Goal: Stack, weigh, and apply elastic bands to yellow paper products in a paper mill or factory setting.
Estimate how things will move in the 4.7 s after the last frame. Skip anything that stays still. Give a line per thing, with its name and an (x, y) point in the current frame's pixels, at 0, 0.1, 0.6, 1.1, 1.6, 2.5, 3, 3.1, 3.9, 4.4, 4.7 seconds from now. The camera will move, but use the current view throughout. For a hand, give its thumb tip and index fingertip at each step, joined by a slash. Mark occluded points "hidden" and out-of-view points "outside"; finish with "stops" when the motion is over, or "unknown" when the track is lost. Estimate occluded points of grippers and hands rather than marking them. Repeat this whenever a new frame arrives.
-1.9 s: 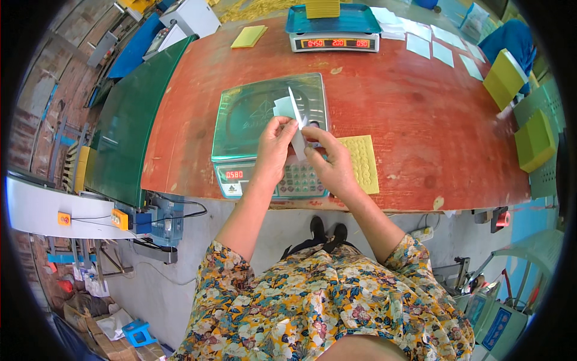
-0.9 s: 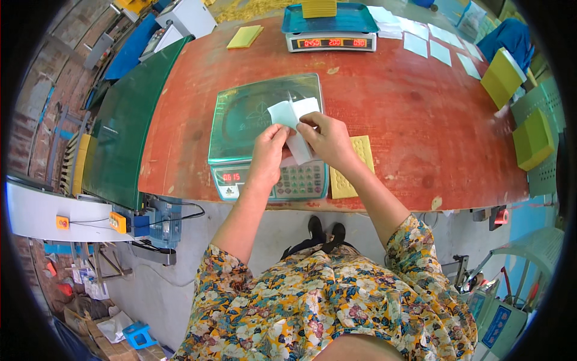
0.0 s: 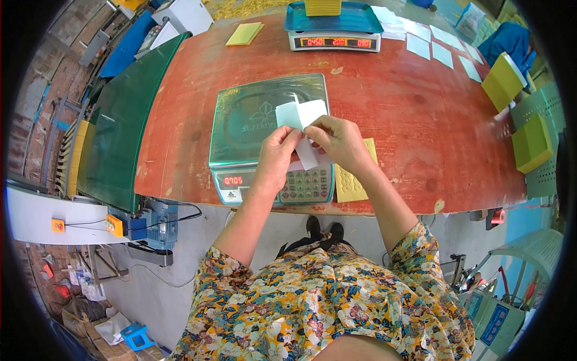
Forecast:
tall stack of yellow paper: (532, 144) (532, 144) (532, 144) (532, 144) (532, 144) (532, 144) (532, 148) (530, 147) (498, 170) (456, 194) (452, 175)
white paper sheet: (298, 127) (297, 126) (299, 125) (269, 120) (447, 173) (539, 132) (538, 134) (538, 138) (522, 164) (499, 192) (481, 151)
white paper sheet: (309, 125) (309, 124) (312, 123) (331, 114) (460, 168) (490, 174) (511, 172) (514, 171) (483, 211) (447, 234) (449, 233)
left hand: (297, 132)/(302, 137) (298, 131)/(301, 137) (301, 131)/(304, 138) (262, 144)/(235, 103) (435, 151)/(445, 151) (547, 129)/(545, 129) (542, 129)/(544, 129) (537, 132)/(539, 133) (525, 157)/(531, 160) (493, 192)/(511, 189) (482, 162)/(486, 132)
right hand: (310, 133)/(312, 133) (309, 136)/(311, 133) (312, 137)/(313, 134) (356, 121)/(363, 129) (470, 172)/(471, 171) (494, 185)/(495, 182) (517, 180)/(519, 178) (522, 179)/(524, 176) (491, 209)/(495, 200) (452, 225)/(453, 224) (453, 229)/(456, 218)

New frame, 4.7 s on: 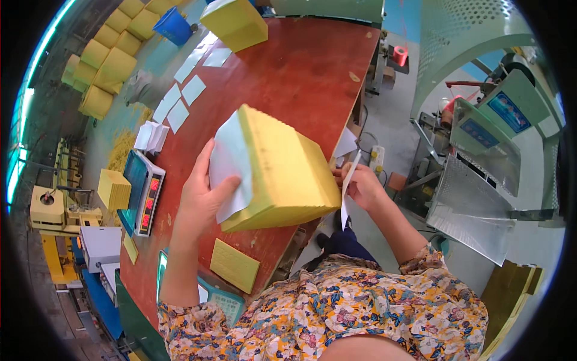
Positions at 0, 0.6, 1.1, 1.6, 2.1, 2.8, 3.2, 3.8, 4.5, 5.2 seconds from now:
tall stack of yellow paper: (278, 171) (268, 190) (459, 228) (469, 230) (464, 234) (472, 234) stops
white paper sheet: (230, 167) (203, 225) (430, 233) hidden hidden hidden hidden hidden hidden hidden
white paper sheet: (348, 188) (343, 205) (490, 259) (502, 246) (494, 238) (507, 231) (505, 230) (507, 235) (504, 235) hidden
left hand: (235, 180)/(218, 142) (212, 206)/(219, 188) (447, 225)/(446, 193) (458, 228)/(460, 203) (461, 224)/(458, 214) (455, 223)/(456, 226) (457, 229)/(454, 229) (453, 229)/(451, 231) (454, 232)/(453, 233) (460, 228)/(459, 234)
right hand: (345, 181)/(337, 171) (344, 194)/(339, 185) (491, 248)/(491, 251) (501, 237)/(503, 238) (492, 235)/(492, 227) (508, 240)/(503, 231) (506, 238)/(502, 232) (509, 240)/(508, 235) (506, 239)/(502, 235) (506, 240)/(502, 235)

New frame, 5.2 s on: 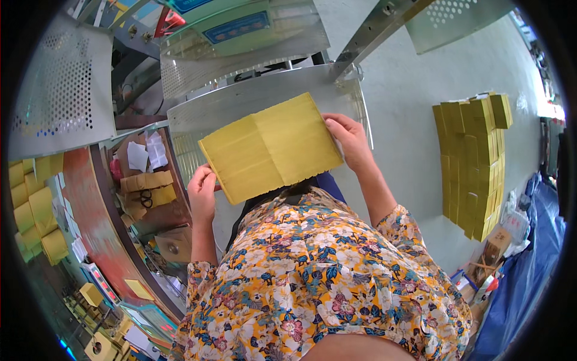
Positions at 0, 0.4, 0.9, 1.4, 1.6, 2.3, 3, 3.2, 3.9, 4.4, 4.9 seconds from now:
tall stack of yellow paper: (270, 148) (271, 148) (266, 149) (270, 94) (266, 80) (264, 89) (274, 79) (277, 74) (288, 71) (279, 77) (277, 71)
left hand: (212, 173)/(217, 178) (208, 162)/(212, 156) (206, 165)/(218, 152) (204, 99)/(227, 86) (204, 80)/(228, 72) (227, 109)/(227, 100) (256, 118)/(230, 93) (261, 115)/(233, 90) (261, 112)/(240, 93) (252, 116)/(243, 102) (242, 110)/(235, 98)
right hand: (329, 121)/(320, 119) (327, 121)/(319, 119) (316, 120)/(308, 108) (329, 67)/(317, 58) (321, 57)/(307, 52) (324, 74)/(312, 69) (314, 72)/(317, 33) (263, 74)/(264, 30) (217, 85)/(216, 51) (297, 93)/(301, 57) (323, 98)/(330, 73)

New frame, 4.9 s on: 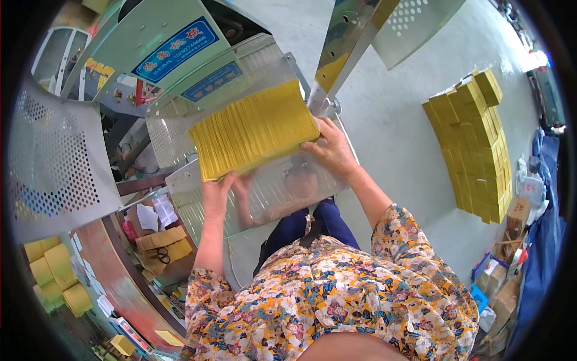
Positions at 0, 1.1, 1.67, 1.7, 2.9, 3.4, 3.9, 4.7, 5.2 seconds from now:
tall stack of yellow paper: (255, 129) (250, 169) (250, 135) (249, 131) (250, 122) (253, 121) (249, 140) (262, 182) (259, 183)
left hand: (231, 173)/(223, 161) (192, 193)/(204, 178) (202, 159)/(213, 145) (202, 153)/(213, 140) (207, 139)/(219, 129) (210, 134)/(222, 122) (206, 163)/(217, 149) (219, 205)/(216, 204) (209, 193)/(223, 184)
right hand: (304, 147)/(305, 120) (292, 137)/(286, 131) (294, 114)/(290, 99) (292, 109)/(289, 95) (294, 104)/(294, 88) (292, 100)/(280, 92) (288, 117)/(278, 105) (300, 152)/(300, 155) (300, 153)/(299, 160)

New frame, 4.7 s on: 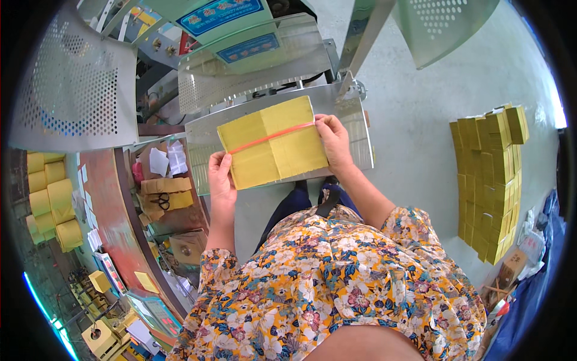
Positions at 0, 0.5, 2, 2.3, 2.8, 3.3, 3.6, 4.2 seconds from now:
tall stack of yellow paper: (273, 143) (270, 145) (353, 191) (429, 220) (480, 204) (516, 176) (521, 163) (515, 158)
left hand: (228, 156)/(226, 155) (222, 144)/(237, 139) (343, 170)/(347, 167) (439, 196)/(439, 199) (494, 175)/(488, 183) (529, 163)/(521, 158) (528, 153)/(522, 147) (518, 150)/(516, 137)
right hand: (316, 123)/(315, 126) (316, 125)/(314, 131) (392, 192)/(389, 185) (438, 231)/(435, 224) (478, 222)/(475, 218) (512, 193)/(510, 189) (520, 181)/(517, 178) (515, 177)/(512, 174)

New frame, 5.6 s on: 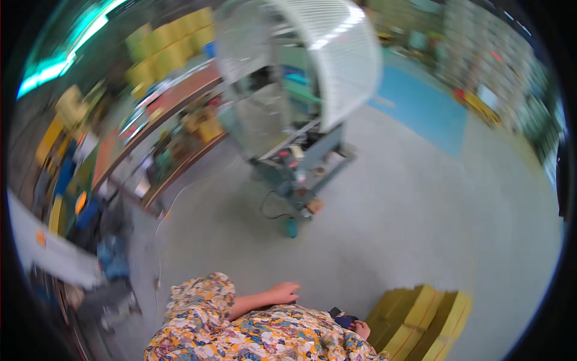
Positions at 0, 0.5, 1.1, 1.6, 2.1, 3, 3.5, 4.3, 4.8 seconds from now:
left hand: (297, 296)/(299, 286) (230, 248)/(229, 242) (179, 264)/(182, 268) (179, 264)/(183, 269) (192, 281)/(197, 284) (193, 260)/(198, 264) (121, 227)/(124, 231) (92, 203)/(87, 201) (92, 202)/(88, 200)
right hand: (357, 322)/(354, 320) (294, 275)/(293, 277) (285, 214)/(292, 211) (282, 178)/(286, 175) (277, 184)/(278, 184) (242, 221)/(243, 222) (155, 207)/(157, 211) (92, 199)/(89, 199) (92, 199)/(90, 199)

